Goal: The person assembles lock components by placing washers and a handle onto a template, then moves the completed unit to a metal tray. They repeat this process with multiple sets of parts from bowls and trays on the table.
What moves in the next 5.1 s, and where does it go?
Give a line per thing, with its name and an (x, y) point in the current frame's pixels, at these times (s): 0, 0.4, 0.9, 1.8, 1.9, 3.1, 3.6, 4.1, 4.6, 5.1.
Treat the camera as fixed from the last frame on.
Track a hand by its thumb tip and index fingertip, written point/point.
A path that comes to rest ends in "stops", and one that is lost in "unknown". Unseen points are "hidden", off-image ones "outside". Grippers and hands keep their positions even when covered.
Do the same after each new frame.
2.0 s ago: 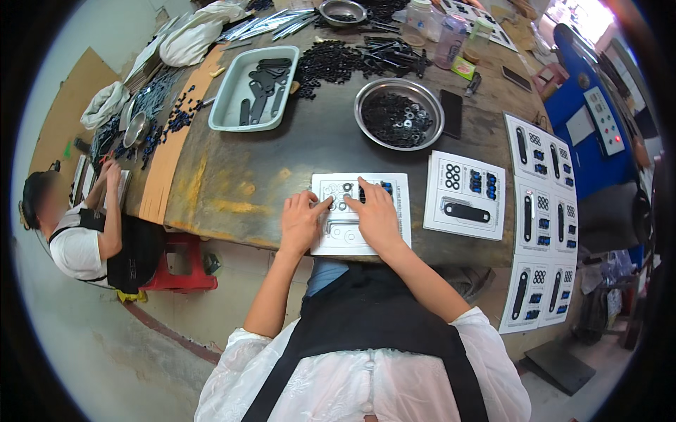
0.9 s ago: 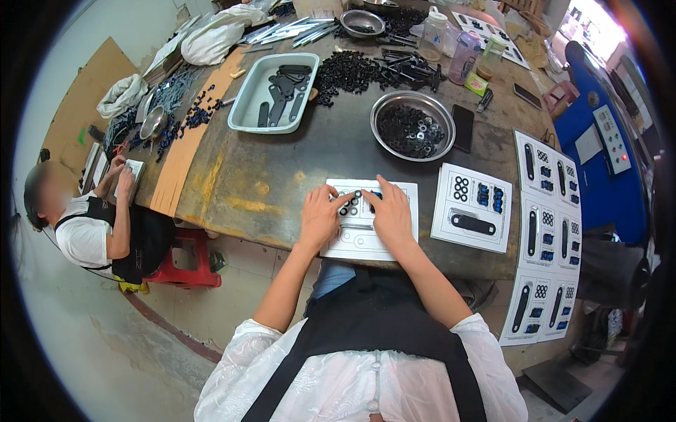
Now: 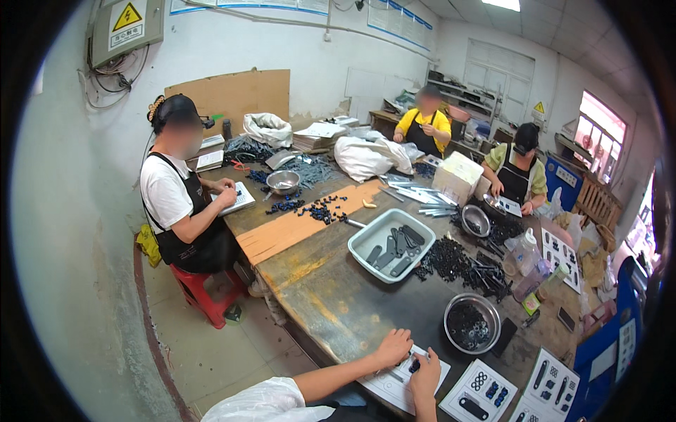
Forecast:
small black washer: hidden hidden (412, 342) (424, 355) (425, 354) (420, 332) (413, 331) stops
flat black handle plate: (384, 260) (384, 260) (384, 260) (384, 260) (384, 260) (384, 260) (381, 258) (402, 268) (403, 299) (412, 311)
left hand: (407, 354)/(407, 345) (404, 358)/(403, 353) (408, 341)/(404, 341) (419, 358)/(424, 349) (419, 358)/(426, 349) (400, 306)/(404, 303) (381, 264)/(373, 258) (404, 275)/(401, 274) (407, 319)/(404, 316) (406, 323)/(402, 320)
right hand: (418, 367)/(416, 356) (418, 376)/(415, 362) (421, 371)/(420, 360) (426, 353)/(421, 353) (427, 353)/(421, 352) (421, 335)/(422, 329) (417, 333)/(420, 333) stops

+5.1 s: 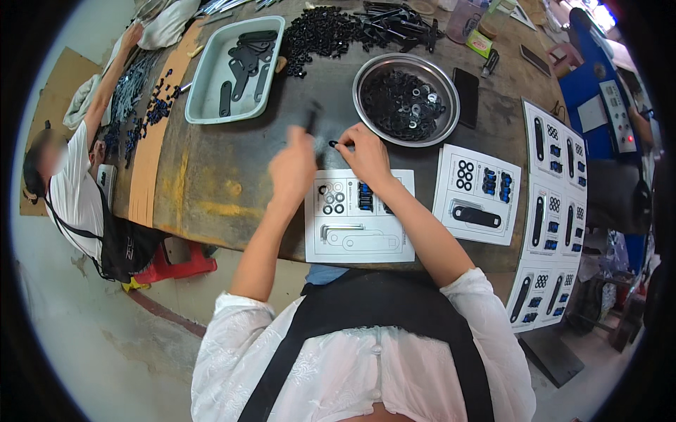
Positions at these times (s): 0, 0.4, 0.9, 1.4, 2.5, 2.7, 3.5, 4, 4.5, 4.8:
large grey metal sheet: hidden hidden (603, 245) (603, 245) (599, 262) (604, 275) (603, 287) (589, 255) (533, 209) (527, 211)
left hand: (312, 146)/(306, 145) (278, 125)/(278, 130) (275, 120)/(270, 114) (287, 142)/(291, 139) (278, 155)/(279, 154) (280, 150)/(281, 150) (282, 155)/(279, 149) (273, 151)/(273, 151) (277, 153)/(278, 151) (281, 125)/(286, 125)
right hand: (341, 148)/(345, 144) (339, 147)/(345, 144) (323, 138)/(332, 134) (585, 316)/(595, 334) (572, 365)/(576, 363) (571, 366)/(572, 365) (573, 365)/(580, 359) (578, 339)/(581, 333) (544, 307)/(540, 305) (546, 310)/(541, 307)

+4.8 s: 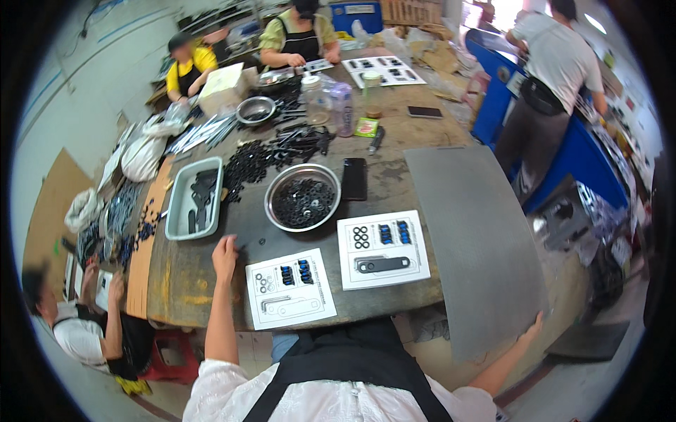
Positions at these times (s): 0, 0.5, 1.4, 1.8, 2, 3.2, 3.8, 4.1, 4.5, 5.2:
small black washer: (262, 241) (266, 240) (272, 239) (270, 243) (264, 238) (267, 237) (267, 236) (263, 239) (275, 271) (270, 270)
large grey metal sheet: (481, 243) (493, 241) (458, 233) stops
long black bolt: hidden hidden (239, 199) (235, 252) (239, 252) (225, 222) (225, 223) (243, 223) (239, 230) (239, 230)
left hand: (234, 237)/(239, 237) (281, 160)/(283, 142) (234, 216)/(240, 216) (230, 255)/(237, 253) (235, 258)/(241, 258) (238, 234)/(229, 220) (230, 235)/(221, 220) (240, 227)/(238, 215) (239, 250)/(243, 248) (266, 278)/(265, 275)
right hand: (545, 314)/(542, 315) (561, 319)/(566, 311) (275, 248)/(273, 241) (270, 247)/(272, 238) (267, 240)/(268, 235) (270, 239)/(275, 235) (270, 239)/(274, 235) (267, 240)/(270, 238) (282, 268)/(281, 266) (278, 271)/(276, 269)

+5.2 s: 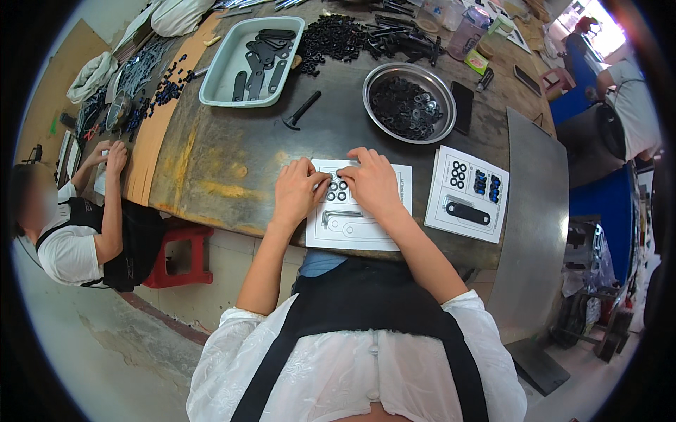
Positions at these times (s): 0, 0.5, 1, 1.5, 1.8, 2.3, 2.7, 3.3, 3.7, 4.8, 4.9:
flat black handle plate: hidden hidden hidden hidden hidden hidden (251, 86) (363, 211) (356, 228) (367, 239) (364, 238)
flat black handle plate: hidden hidden hidden hidden hidden hidden (257, 79) (395, 192) (423, 221) (396, 245) (394, 247)
left hand: (327, 181)/(326, 177) (330, 184)/(332, 176) (328, 194)/(332, 186) (324, 201)/(330, 195) (326, 203)/(331, 196) (260, 80)/(249, 80) (262, 79)/(248, 78) (366, 187)/(360, 187) (343, 205)/(343, 205) (331, 235)/(332, 224) (325, 234)/(328, 225)
right hand: (347, 177)/(345, 174) (351, 183)/(347, 178) (351, 193)/(347, 187) (351, 204)/(346, 198) (349, 204)/(344, 197) (362, 203)/(355, 194) (385, 204)/(378, 195) (383, 177)/(373, 164) (429, 210)/(426, 202) (401, 239)/(402, 231) (394, 242)/(391, 236)

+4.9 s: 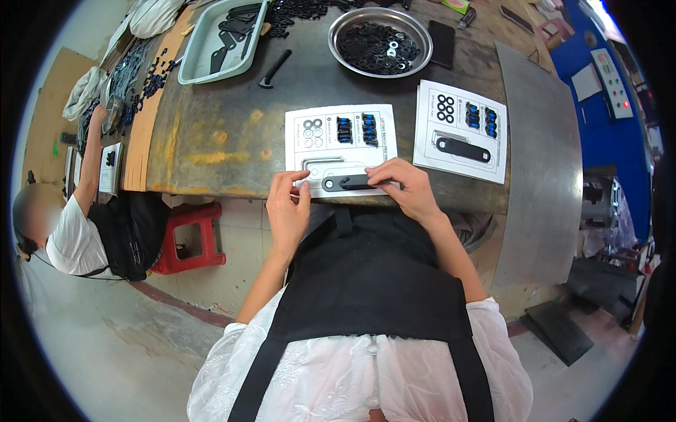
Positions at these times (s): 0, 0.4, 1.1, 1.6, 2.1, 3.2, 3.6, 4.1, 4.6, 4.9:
flat black handle plate: (346, 184) (343, 186) (335, 171) (339, 171) stops
flat black handle plate: (368, 183) (363, 184) (340, 169) stops
white template card with parts: (462, 131) (462, 131) (462, 131) (462, 131) (462, 131) (475, 137) (520, 168) (532, 196) (540, 193) (544, 183)
left hand: (306, 184)/(307, 174) (328, 192)/(327, 188) (316, 182)/(313, 177) (314, 175)/(313, 167) (322, 158)/(326, 147) (415, 133)/(419, 110) (479, 135)/(489, 124) (512, 150)/(521, 150) (497, 149)/(507, 147) (452, 145)/(460, 144)
right hand: (381, 185)/(375, 178) (378, 199)/(370, 178) (353, 180)/(349, 165) (354, 181)/(351, 157) (434, 156)/(440, 133) (503, 176)/(509, 160) (524, 217)/(535, 205) (515, 246)/(530, 236) (509, 237)/(540, 232) (513, 220)/(543, 218)

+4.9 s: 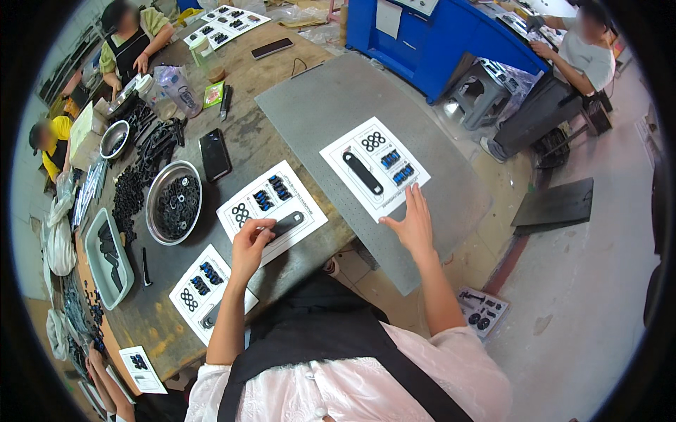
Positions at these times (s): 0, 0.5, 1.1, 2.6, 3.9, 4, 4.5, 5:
white template card with parts: (375, 169) (363, 108) (357, 86) (351, 83) stops
white template card with parts: (271, 213) (271, 213) (271, 213) (271, 213) (305, 210) (319, 210) (375, 200) (395, 203)
left hand: (267, 231)/(273, 224) (230, 269)/(234, 262) (213, 277)/(215, 271) (223, 254)/(225, 248) (261, 236)/(257, 228) (272, 231)/(267, 221) (334, 190)/(324, 178) (354, 181)/(351, 164)
right hand: (382, 220)/(411, 187) (367, 146)/(395, 121) (359, 119)/(385, 96) (351, 115)/(377, 93) (356, 211)/(354, 200) (371, 217)/(369, 207) (408, 241)/(412, 225) (402, 263)/(424, 236)

